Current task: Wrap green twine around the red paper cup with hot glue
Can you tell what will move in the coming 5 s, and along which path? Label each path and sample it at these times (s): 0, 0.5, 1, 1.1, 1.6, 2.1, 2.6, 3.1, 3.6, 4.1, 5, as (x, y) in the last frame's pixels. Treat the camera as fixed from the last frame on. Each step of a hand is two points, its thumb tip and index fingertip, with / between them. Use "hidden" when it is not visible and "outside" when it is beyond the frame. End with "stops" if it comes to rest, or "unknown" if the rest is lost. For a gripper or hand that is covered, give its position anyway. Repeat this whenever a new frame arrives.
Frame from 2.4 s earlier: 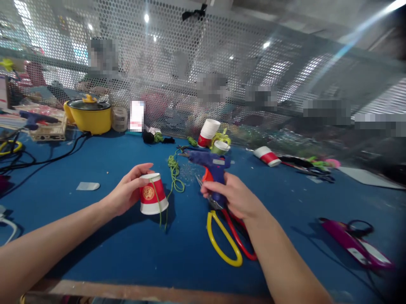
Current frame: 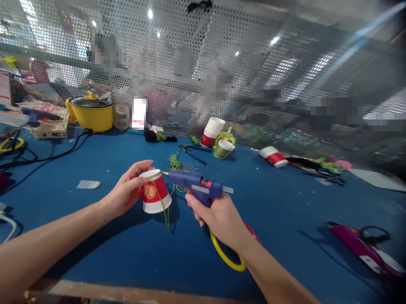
red and white paper cup: (155, 192) (155, 192) (154, 191) (154, 191) (154, 190) (155, 192) (153, 190) (152, 189) (152, 192) (157, 200) (156, 207)
blue hot glue gun: (198, 186) (197, 185) (197, 190) (196, 190) (196, 189) (199, 184) (215, 163) (209, 170) (213, 175) stops
green twine: (175, 164) (176, 164) (175, 165) (175, 166) (175, 165) (176, 163) (177, 176) (177, 176) (176, 165) stops
left hand: (151, 177)/(153, 164) (151, 177)/(153, 164) (151, 177)/(152, 164) (151, 177)/(152, 164) (151, 177)/(152, 164) (150, 177)/(152, 164) (149, 175)/(151, 163) (150, 175)/(151, 162) (154, 178)/(153, 164) (154, 185)/(158, 169) (150, 185)/(162, 171)
right hand: (186, 194)/(189, 204) (187, 194)/(190, 202) (183, 198)/(186, 207) (184, 200)/(184, 205) (184, 198)/(187, 208) (188, 193)/(192, 205) (205, 169)/(208, 176) (210, 170)/(218, 177) (156, 193)/(163, 199) (171, 182)/(170, 186) (171, 184)/(174, 190)

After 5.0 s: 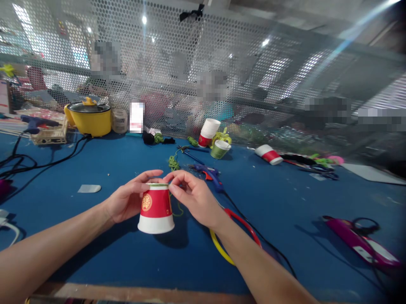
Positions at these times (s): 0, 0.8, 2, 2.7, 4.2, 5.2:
red and white paper cup: (156, 208) (160, 202) (157, 207) (158, 201) (161, 201) (160, 197)
blue hot glue gun: (210, 173) (210, 173) (210, 173) (210, 173) (210, 173) (205, 182)
green twine: (174, 165) (173, 166) (173, 167) (173, 166) (176, 177) (177, 182)
left hand: (150, 186)/(161, 173) (159, 191)/(163, 177) (158, 196)/(162, 188) (159, 190)/(160, 181) (158, 193)/(161, 179) (154, 188)/(159, 176)
right hand: (170, 185)/(173, 190) (173, 184)/(175, 188) (168, 195)/(167, 201) (167, 193)/(169, 188) (207, 156)/(213, 167) (194, 193)/(192, 197)

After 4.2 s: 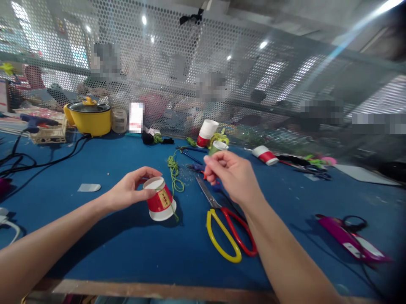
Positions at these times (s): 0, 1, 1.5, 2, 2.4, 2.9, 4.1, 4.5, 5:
blue hot glue gun: (200, 169) (203, 181) (195, 193) (195, 192) stops
right hand: (205, 156)/(210, 166) (192, 192)/(190, 196) (190, 199)/(189, 207) (188, 200)/(194, 212) (188, 200)/(196, 213) (189, 198)/(188, 203) stops

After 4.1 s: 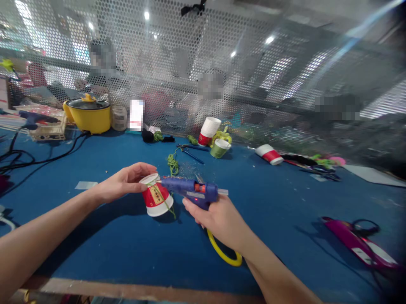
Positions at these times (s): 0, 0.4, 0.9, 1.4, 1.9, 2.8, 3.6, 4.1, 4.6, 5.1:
blue hot glue gun: (193, 190) (194, 190) (196, 189) (191, 192) (196, 186) (193, 191) (198, 181) (216, 164) (219, 176) (219, 176)
right hand: (185, 199)/(186, 207) (186, 200)/(185, 204) (187, 198)/(187, 204) (184, 202)/(183, 209) (187, 195)/(191, 206) (184, 202)/(186, 209) (186, 192)/(192, 202) (216, 165)/(217, 176) (167, 194)/(175, 187) (161, 193)/(164, 198)

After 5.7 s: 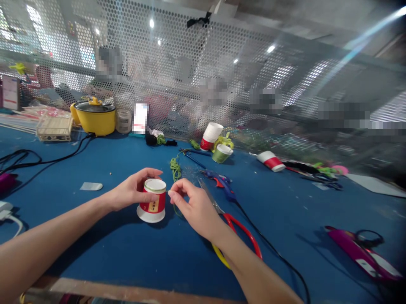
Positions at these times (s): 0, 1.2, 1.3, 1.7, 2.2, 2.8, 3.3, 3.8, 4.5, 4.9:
red and white paper cup: (153, 202) (153, 211) (154, 210) (156, 208) (157, 206) (156, 207) (155, 207) (156, 207) (156, 205) (157, 194)
left hand: (159, 198)/(161, 175) (155, 197)/(165, 177) (157, 196)/(164, 177) (162, 202)/(166, 185) (162, 202)/(164, 187) (155, 196)/(160, 192) (154, 197)/(159, 190) (156, 198)/(162, 187) (157, 197)/(162, 184) (157, 192)/(161, 178)
right hand: (171, 192)/(172, 196) (172, 193)/(172, 197) (172, 192)/(172, 197) (171, 192)/(172, 198) (170, 192)/(172, 199) (168, 194)/(169, 202) (167, 195)/(169, 204) (166, 198)/(168, 205) (171, 198)/(170, 203) (163, 212)/(166, 220)

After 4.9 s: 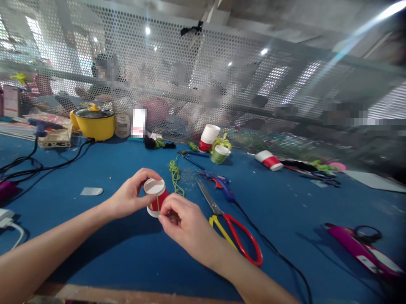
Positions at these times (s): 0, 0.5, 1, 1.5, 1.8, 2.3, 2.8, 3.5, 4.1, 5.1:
red and white paper cup: (156, 197) (155, 188) (160, 200) stops
blue hot glue gun: (220, 183) (220, 183) (218, 180) (201, 186) (194, 197) (192, 197) (192, 197) (193, 191) (193, 196) (194, 188)
green twine: (174, 179) (176, 181) (176, 181) (178, 186) (176, 174) (175, 173) (175, 173) (175, 170) (176, 173) (175, 170)
left hand: (156, 194)/(160, 181) (153, 187)/(155, 173) (158, 193)/(161, 179) (155, 189)/(159, 176) stops
right hand: (163, 215)/(166, 222) (195, 190)/(192, 199) (221, 189)/(220, 186) (190, 196)/(188, 198) (185, 205)/(185, 208) (184, 205)/(182, 204) (185, 205)/(184, 206) (186, 200)/(187, 208) (184, 205)/(187, 215) (186, 198)/(189, 206)

